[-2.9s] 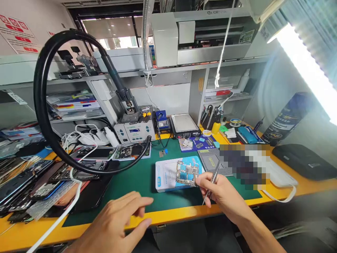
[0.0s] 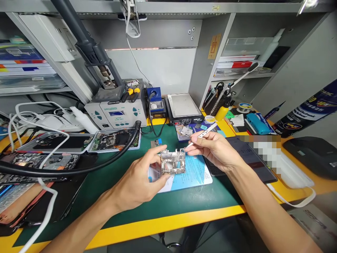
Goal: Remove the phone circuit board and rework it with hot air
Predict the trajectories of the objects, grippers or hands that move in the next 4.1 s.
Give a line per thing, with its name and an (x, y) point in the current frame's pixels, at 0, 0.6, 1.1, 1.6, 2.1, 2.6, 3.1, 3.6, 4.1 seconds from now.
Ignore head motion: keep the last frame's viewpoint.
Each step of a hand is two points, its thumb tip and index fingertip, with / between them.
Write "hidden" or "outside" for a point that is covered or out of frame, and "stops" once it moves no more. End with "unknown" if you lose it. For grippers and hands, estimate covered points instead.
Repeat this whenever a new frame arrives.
phone circuit board: (173, 162) (172, 159) (168, 155) (170, 157) (170, 158) (170, 158) (168, 155) stops
metal tweezers: (201, 136) (205, 134) (213, 146) (208, 144) (207, 144) (208, 144) (203, 150) (201, 152) (201, 154)
left hand: (168, 174)/(166, 146) (170, 166)/(169, 159) (166, 162)/(164, 158) (167, 162)/(165, 159) (165, 163)/(165, 163) (166, 163)/(165, 163) (166, 161)/(164, 159) (167, 162)/(164, 160) (166, 159)/(165, 159)
right hand: (191, 138)/(191, 140) (196, 133)/(196, 135) (194, 150)/(194, 149) (192, 149)/(193, 148) (191, 148)/(193, 147) (190, 149)/(192, 148) (187, 154)/(188, 153) (184, 158)/(184, 158) (183, 158)/(182, 160)

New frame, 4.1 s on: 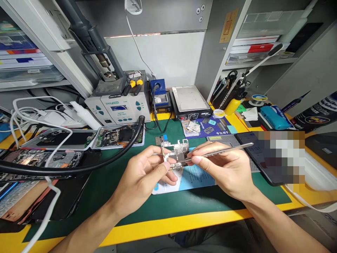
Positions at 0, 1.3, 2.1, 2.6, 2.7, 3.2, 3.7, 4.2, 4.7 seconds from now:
metal tweezers: (215, 153) (233, 129) (219, 142) (206, 160) stops
left hand: (174, 159)/(171, 158) (171, 159)/(169, 154) (167, 157)/(163, 153) (163, 161)/(161, 159) (162, 161)/(160, 158) (161, 162)/(158, 158) (161, 160)/(161, 153) stops
right hand: (193, 157)/(192, 160) (222, 121)/(219, 131) (213, 136)/(207, 149) (193, 163)/(191, 169) (190, 166)/(189, 172) (189, 166)/(192, 175) (189, 166)/(191, 173) stops

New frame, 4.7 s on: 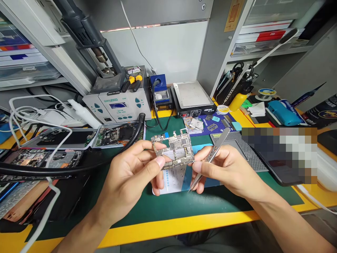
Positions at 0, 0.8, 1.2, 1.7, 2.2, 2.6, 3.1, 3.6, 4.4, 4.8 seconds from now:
metal tweezers: (210, 160) (209, 159) (210, 158) (209, 160) (203, 158) (206, 155) (202, 157) (204, 156) (213, 154) (208, 155)
left hand: (163, 159)/(161, 153) (162, 156)/(165, 152) (163, 156)/(166, 154) (168, 170)/(170, 150) (159, 141)/(161, 153) (153, 144)/(169, 148) (138, 139)/(171, 151) (143, 141)/(169, 149) (167, 158)/(168, 144) (167, 161)/(169, 150)
right hand: (192, 165)/(196, 173) (192, 166)/(194, 176) (192, 164)/(195, 175) (193, 163)/(196, 178) (182, 167)/(179, 160) (187, 156)/(189, 166) (187, 156)/(192, 169) (189, 157)/(193, 168) (193, 154)/(193, 163) (191, 156)/(196, 169)

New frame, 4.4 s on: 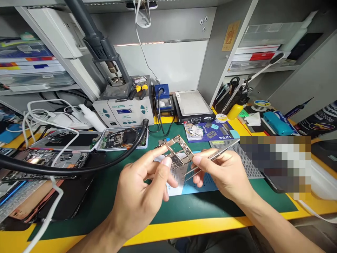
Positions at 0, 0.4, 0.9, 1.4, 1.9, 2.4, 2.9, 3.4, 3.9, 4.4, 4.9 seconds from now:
phone circuit board: (177, 153) (176, 155) (176, 157) (177, 151) (176, 154) (179, 153) (173, 147) (175, 148) (175, 149) (177, 150) (174, 149)
metal tweezers: (212, 159) (208, 160) (207, 160) (213, 157) (235, 176) (237, 196) (234, 203) (224, 208) (221, 208) (220, 211) (228, 212)
left hand: (171, 161)/(171, 148) (171, 164)/(172, 154) (170, 164)/(172, 157) (163, 154)/(176, 153) (165, 160)/(173, 150) (166, 160)/(176, 157) (162, 153)/(166, 153) (165, 155)/(172, 153) (167, 156)/(172, 153) (169, 157)/(173, 154) (165, 156)/(170, 154)
right hand: (194, 159)/(194, 167) (192, 160)/(197, 173) (191, 160)/(197, 175) (196, 159)/(191, 156) (196, 169)/(194, 163) (202, 169)/(193, 165) (206, 179)/(200, 176) (205, 195)/(192, 192) (204, 196)/(190, 192) (201, 195)/(188, 194) (212, 194)/(204, 194)

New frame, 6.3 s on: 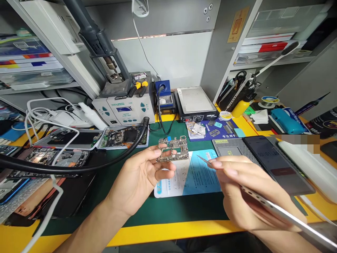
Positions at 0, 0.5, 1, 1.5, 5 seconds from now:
phone circuit board: (173, 149) (174, 150) (173, 150) (173, 153) (181, 171)
metal tweezers: (261, 200) (252, 195) (252, 195) (266, 185) (230, 156)
hot air gun with black hose: (88, 26) (88, 26) (88, 26) (88, 26) outside
left hand: (162, 153)/(168, 148) (161, 151)/(167, 150) (161, 150)/(166, 150) (164, 152)/(166, 155) (90, 20)/(76, 17)
right hand: (218, 175)/(223, 172) (212, 173)/(214, 174) (211, 173)/(217, 172) (224, 158)/(235, 156) (238, 189)/(239, 202)

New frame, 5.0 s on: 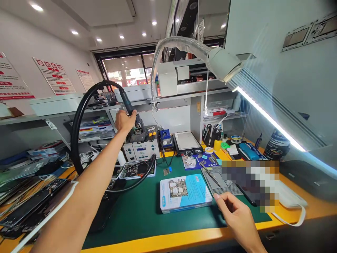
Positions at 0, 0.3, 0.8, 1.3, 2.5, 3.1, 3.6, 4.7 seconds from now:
metal tweezers: (212, 177) (212, 177) (212, 177) (212, 177) (212, 177) (219, 175) (211, 195) (208, 197)
hot air gun with black hose: (128, 108) (126, 105) (114, 101) (140, 134) (153, 154) (154, 153) (161, 158) (161, 157)
left hand: (134, 113)/(128, 111) (133, 110)/(127, 108) (122, 100)/(115, 100) (144, 135)/(146, 133) (152, 152)/(161, 156) (151, 154)/(161, 157) (161, 160)/(170, 162) (161, 160)/(170, 162)
right hand: (214, 196)/(220, 210) (214, 194)/(220, 209) (214, 195)/(219, 209) (213, 195)/(220, 209) (219, 181)/(221, 185) (210, 168)/(217, 171) (200, 191)/(201, 193) (196, 196)/(196, 196)

